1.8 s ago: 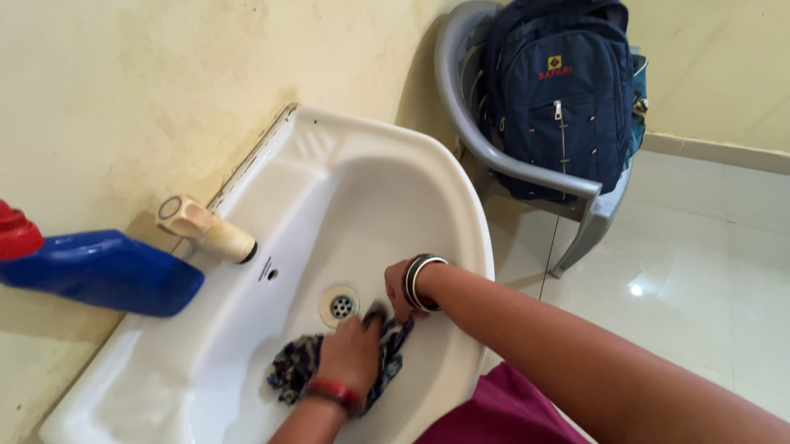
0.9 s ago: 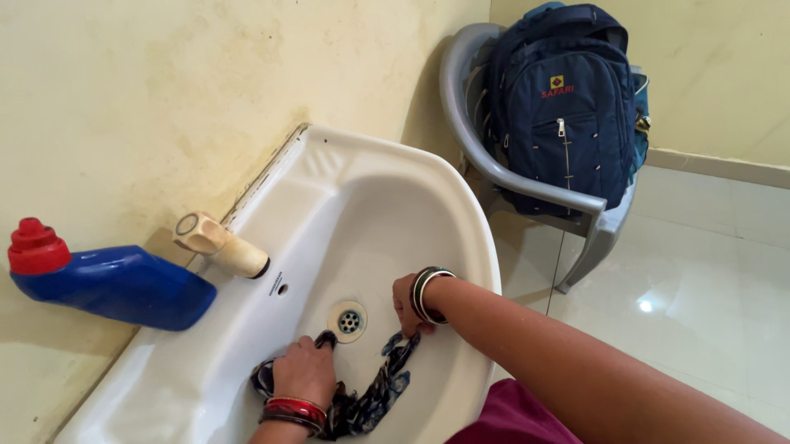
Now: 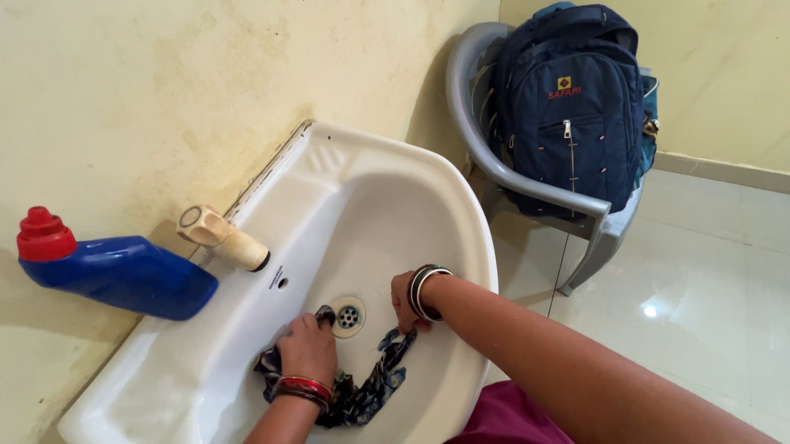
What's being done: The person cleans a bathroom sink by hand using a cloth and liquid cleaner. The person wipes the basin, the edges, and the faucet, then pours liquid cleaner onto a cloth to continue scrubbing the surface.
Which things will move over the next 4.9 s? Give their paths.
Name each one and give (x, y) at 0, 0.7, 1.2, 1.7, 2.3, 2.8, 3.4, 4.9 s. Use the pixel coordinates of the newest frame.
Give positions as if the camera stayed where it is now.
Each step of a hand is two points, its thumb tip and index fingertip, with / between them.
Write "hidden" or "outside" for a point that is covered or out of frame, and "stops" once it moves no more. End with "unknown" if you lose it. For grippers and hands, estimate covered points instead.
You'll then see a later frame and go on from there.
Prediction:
dark patterned cloth: (349, 402) (354, 406) (361, 392) (378, 376) (377, 385) (365, 399) (368, 389) (365, 404)
left hand: (323, 340)/(321, 334) (339, 321)/(340, 308) (350, 312)/(356, 296) (353, 303)/(353, 292) (353, 288)/(351, 279) (327, 354)/(326, 345) (344, 325)/(346, 314) (347, 348)/(348, 332)

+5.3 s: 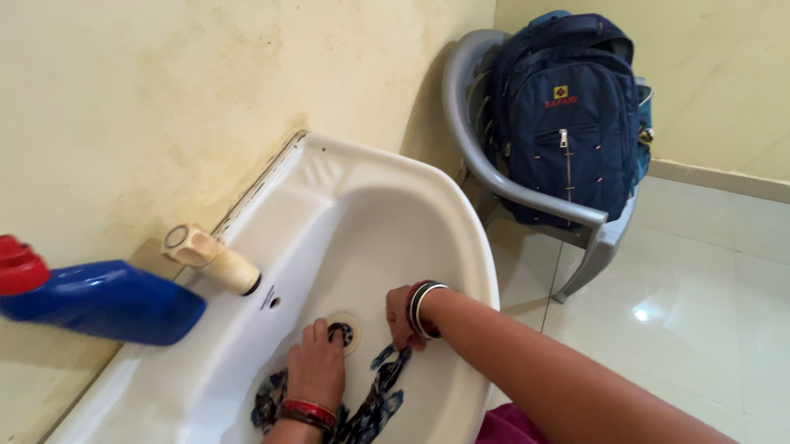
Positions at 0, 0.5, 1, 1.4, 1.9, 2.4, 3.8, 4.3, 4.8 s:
left hand: (332, 358)/(337, 337) (328, 346)/(337, 341) (355, 349)/(352, 344) (353, 330)/(351, 336) (349, 347)/(350, 342) (345, 358)/(348, 335) (338, 358)/(334, 352) (338, 365)/(345, 344) (343, 356)/(348, 348)

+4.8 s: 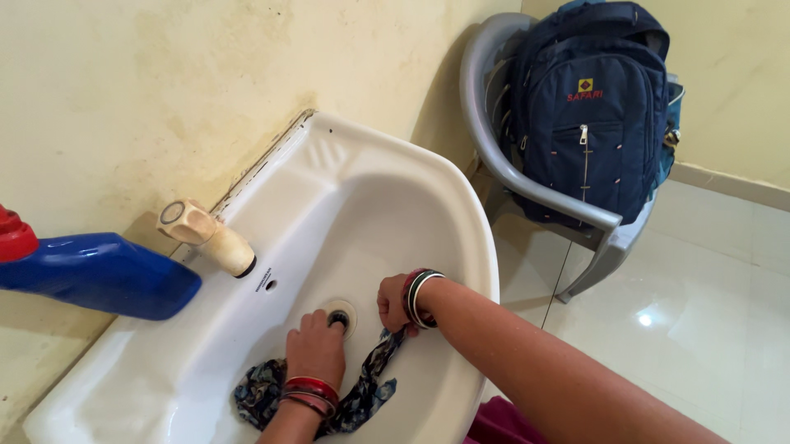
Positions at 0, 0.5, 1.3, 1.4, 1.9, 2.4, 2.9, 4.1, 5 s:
dark patterned cloth: (354, 405) (349, 407) (363, 394) (359, 399) (274, 378) (301, 370) (303, 369) (341, 407) (381, 376)
left hand: (331, 341)/(337, 334) (319, 329)/(321, 310) (311, 345)/(309, 331) (320, 338)/(321, 321) (334, 314)/(336, 296) (370, 316)/(373, 305) (363, 331)/(381, 299) (324, 315)/(328, 290) (369, 385)/(380, 344)
right hand: (397, 327)/(394, 328) (397, 330)/(394, 332) (404, 330)/(395, 330) (405, 331)/(397, 331) (406, 334)/(402, 336) (412, 326)/(406, 324) (426, 305)/(421, 292) (383, 339)/(389, 314) (400, 334)/(389, 323)

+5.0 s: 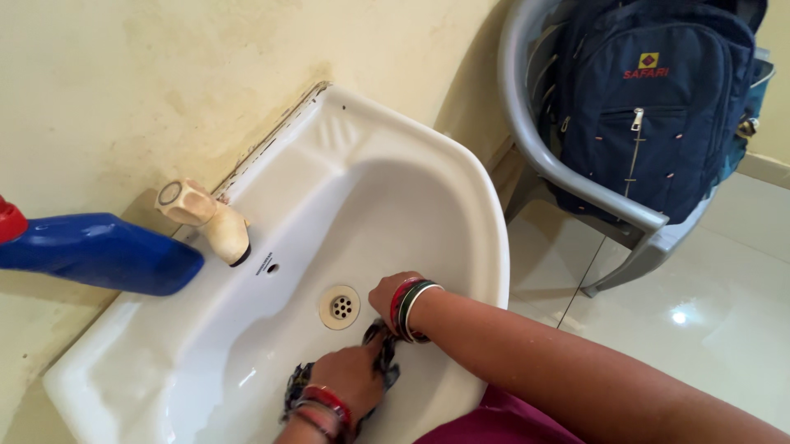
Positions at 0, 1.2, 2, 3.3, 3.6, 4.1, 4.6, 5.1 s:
dark patterned cloth: (383, 364) (381, 386) (386, 372) (371, 401) (345, 427) (345, 430) (349, 429) (370, 403)
left hand: (370, 373)/(384, 331) (303, 360)/(305, 326) (311, 346)/(316, 320) (309, 342)/(315, 320) (312, 324)/(319, 307) (314, 331)/(321, 311) (315, 329)/(325, 307) (346, 327)/(356, 308)

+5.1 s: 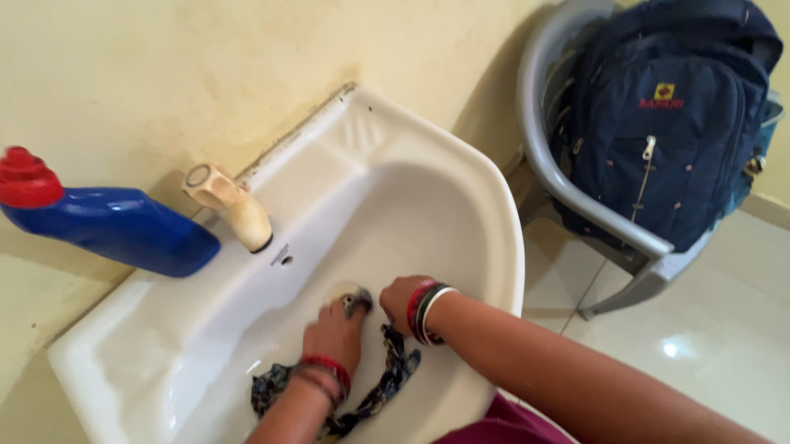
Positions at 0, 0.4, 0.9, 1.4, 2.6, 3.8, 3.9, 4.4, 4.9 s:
dark patterned cloth: (368, 405) (364, 403) (359, 406) (368, 400) (278, 394) (367, 393) (366, 401) (382, 380) (378, 386)
left hand: (350, 326)/(362, 309) (341, 306)/(351, 284) (345, 315)/(358, 295) (346, 343)/(368, 320) (349, 367)/(354, 344) (349, 330)/(361, 310) (330, 314)/(332, 296) (336, 335)/(353, 309) (327, 313)/(326, 300)

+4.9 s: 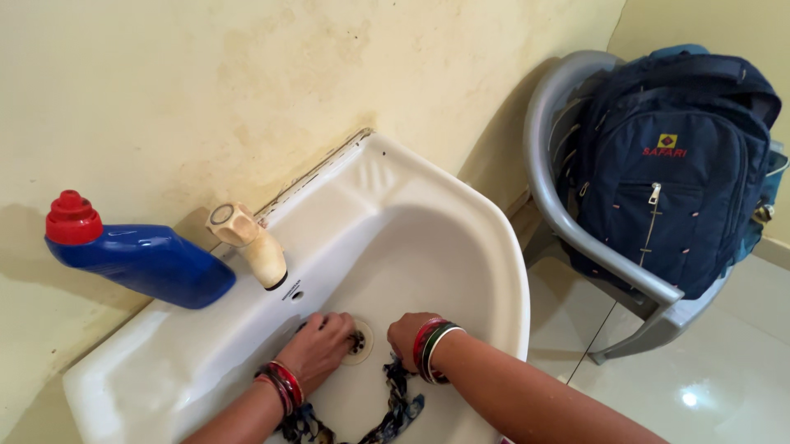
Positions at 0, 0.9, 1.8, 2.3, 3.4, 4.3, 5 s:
dark patterned cloth: (383, 428) outside outside outside outside (359, 441) (363, 435)
left hand: (335, 349)/(334, 336) (330, 367)/(331, 359) (320, 389)/(330, 362) (316, 377)/(311, 352) (318, 390)/(320, 374) (315, 371)/(319, 346) (317, 366)/(312, 359)

